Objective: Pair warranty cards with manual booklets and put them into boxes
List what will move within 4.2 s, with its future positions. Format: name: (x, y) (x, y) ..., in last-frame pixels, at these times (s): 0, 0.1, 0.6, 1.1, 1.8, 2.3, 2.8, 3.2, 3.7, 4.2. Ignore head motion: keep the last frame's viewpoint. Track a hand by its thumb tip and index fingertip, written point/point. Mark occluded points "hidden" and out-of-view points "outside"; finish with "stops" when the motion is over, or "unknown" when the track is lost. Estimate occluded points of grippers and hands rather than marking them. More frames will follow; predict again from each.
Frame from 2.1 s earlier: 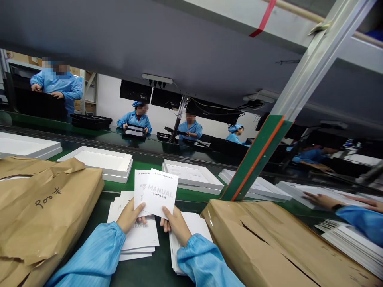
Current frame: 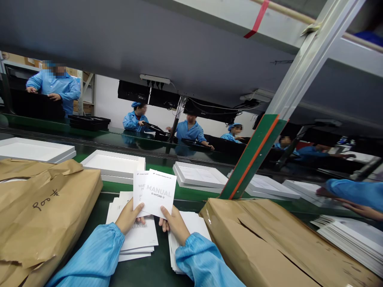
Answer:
white warranty card: (144, 193) (144, 193) (145, 195) (139, 194) (141, 191) (128, 164) (123, 162) stops
white manual booklet: (159, 194) (159, 194) (159, 194) (159, 193) (162, 190) (169, 189) (165, 191) (162, 190) (162, 189) (160, 170)
left hand: (146, 202)/(145, 201) (146, 202)/(146, 201) (146, 202)/(146, 202) (146, 200)/(145, 199) (144, 199)/(144, 195) (118, 169)/(119, 170) unknown
right hand: (163, 205)/(160, 205) (163, 205)/(159, 205) (163, 205)/(159, 205) (161, 205)/(160, 206) (163, 204)/(162, 206) (166, 203)/(163, 207) (163, 204)/(161, 208) (162, 204)/(161, 211) (164, 200)/(164, 199) (167, 169)/(165, 171)

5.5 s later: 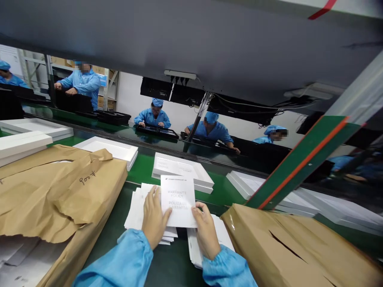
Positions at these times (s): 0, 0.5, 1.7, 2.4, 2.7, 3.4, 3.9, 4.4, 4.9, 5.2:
white warranty card: (178, 201) (165, 195) (157, 190) (166, 191) (167, 193) (168, 196) stops
white manual booklet: (213, 236) (212, 242) (180, 186) (182, 194) stops
left hand: (167, 208)/(161, 189) (161, 200)/(161, 194) (164, 200)/(163, 192) (173, 206)/(173, 201) (174, 208)/(175, 209) (174, 208)/(176, 212) stops
right hand: (192, 208)/(193, 208) (210, 238)/(208, 222) (189, 203)/(189, 198) (193, 206)/(187, 209) (194, 207)/(187, 208) (191, 206)/(186, 208) stops

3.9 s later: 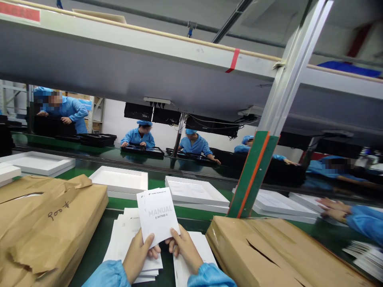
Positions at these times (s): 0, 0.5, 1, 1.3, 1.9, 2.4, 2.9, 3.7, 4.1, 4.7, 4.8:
white warranty card: (147, 217) (146, 217) (146, 217) (146, 217) (146, 218) (147, 218) (156, 215) (145, 180) (142, 181) stops
white manual booklet: (160, 214) (160, 215) (160, 215) (160, 215) (159, 215) (160, 214) (167, 214) (177, 210) (170, 210) (165, 178) (165, 183)
left hand: (153, 231)/(156, 236) (154, 231)/(157, 235) (153, 231)/(156, 237) (153, 231)/(156, 235) (154, 231)/(157, 236) (153, 231)/(156, 235) (150, 226)/(148, 222) (134, 179)/(134, 181) (134, 177)/(135, 178) (131, 225)/(132, 214) (131, 225)/(132, 214)
right hand: (171, 225)/(168, 229) (170, 226)/(168, 228) (171, 226)/(168, 228) (171, 225)/(169, 227) (170, 226)/(168, 228) (170, 226)/(168, 226) (174, 224)/(169, 225) (177, 221)/(172, 222) (175, 221)/(171, 221) (176, 188)/(177, 184) (176, 184)/(176, 183)

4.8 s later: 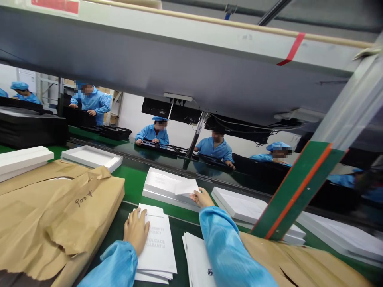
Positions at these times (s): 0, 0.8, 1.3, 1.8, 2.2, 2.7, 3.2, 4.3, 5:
white manual booklet: (186, 187) (191, 193) (191, 193) (191, 193) (191, 193) (191, 193) (191, 193) hidden hidden
white warranty card: (156, 242) (156, 242) (158, 244) (182, 233) (166, 217) (167, 218) (166, 217) hidden (163, 209)
white manual booklet: (200, 260) (200, 260) (200, 260) (200, 260) (200, 260) (217, 281) (228, 243) (178, 212) (182, 214)
left hand: (146, 222)/(147, 211) (149, 225)/(148, 216) (169, 255)/(172, 235) (170, 238)/(168, 223) (160, 224)/(159, 217) (160, 225)/(160, 218) (157, 222)/(158, 215) unknown
right hand: (194, 188)/(194, 186) (189, 213)/(186, 208) (181, 240)/(182, 223) (204, 236)/(199, 222) outside/(229, 281) outside/(241, 284) (252, 268)/(247, 253) (187, 226)/(182, 226) (185, 229)/(180, 232)

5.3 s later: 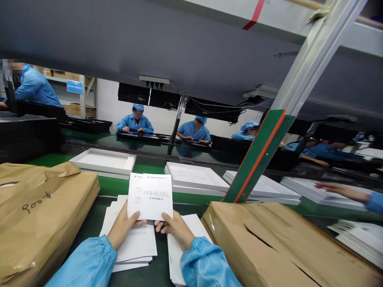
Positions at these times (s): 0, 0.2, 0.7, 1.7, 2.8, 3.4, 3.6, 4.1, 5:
white warranty card: (139, 196) (139, 196) (140, 193) (138, 194) (140, 195) (139, 196) (139, 195) (139, 196) (134, 161)
white manual booklet: (157, 197) (158, 197) (157, 193) (154, 194) (156, 195) (156, 196) (155, 196) (156, 196) (172, 194)
left hand: (141, 208)/(137, 197) (142, 208)/(138, 200) (141, 208)/(140, 199) (141, 208)/(139, 199) (142, 209)/(140, 203) (142, 209)/(140, 202) (142, 209)/(140, 201) (143, 210)/(140, 202) (130, 162)/(131, 163)
right hand: (162, 210)/(158, 212) (163, 210)/(159, 211) (163, 207)/(160, 208) (163, 208)/(159, 209) (163, 208)/(159, 209) (163, 208)/(159, 208) (163, 208)/(159, 208) (163, 208)/(159, 208) (173, 202)/(170, 202)

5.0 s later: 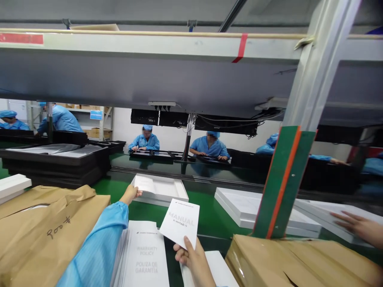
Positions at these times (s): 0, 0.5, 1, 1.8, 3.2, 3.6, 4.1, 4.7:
white manual booklet: (180, 223) (175, 220) (169, 190) (189, 196) (189, 196) (189, 196) hidden hidden
white warranty card: (146, 258) (146, 258) (146, 258) (146, 258) (146, 258) (146, 258) (150, 243) (140, 232)
white manual booklet: (212, 269) (212, 269) (212, 269) (181, 238) (165, 233) (155, 237) (152, 226) (146, 232)
left hand: (140, 184)/(141, 186) (135, 192)/(134, 188) (146, 235)/(151, 231) (147, 235)/(151, 230) (132, 234)/(126, 221) (143, 244)/(138, 230) (148, 237)/(144, 219) (146, 235)/(150, 224)
right hand: (185, 233)/(183, 234) (182, 232)/(185, 228) (180, 189)/(179, 189) (199, 225)/(200, 224) (181, 237)/(178, 229) (172, 244)/(168, 235) (182, 236)/(184, 222) (176, 240)/(173, 230)

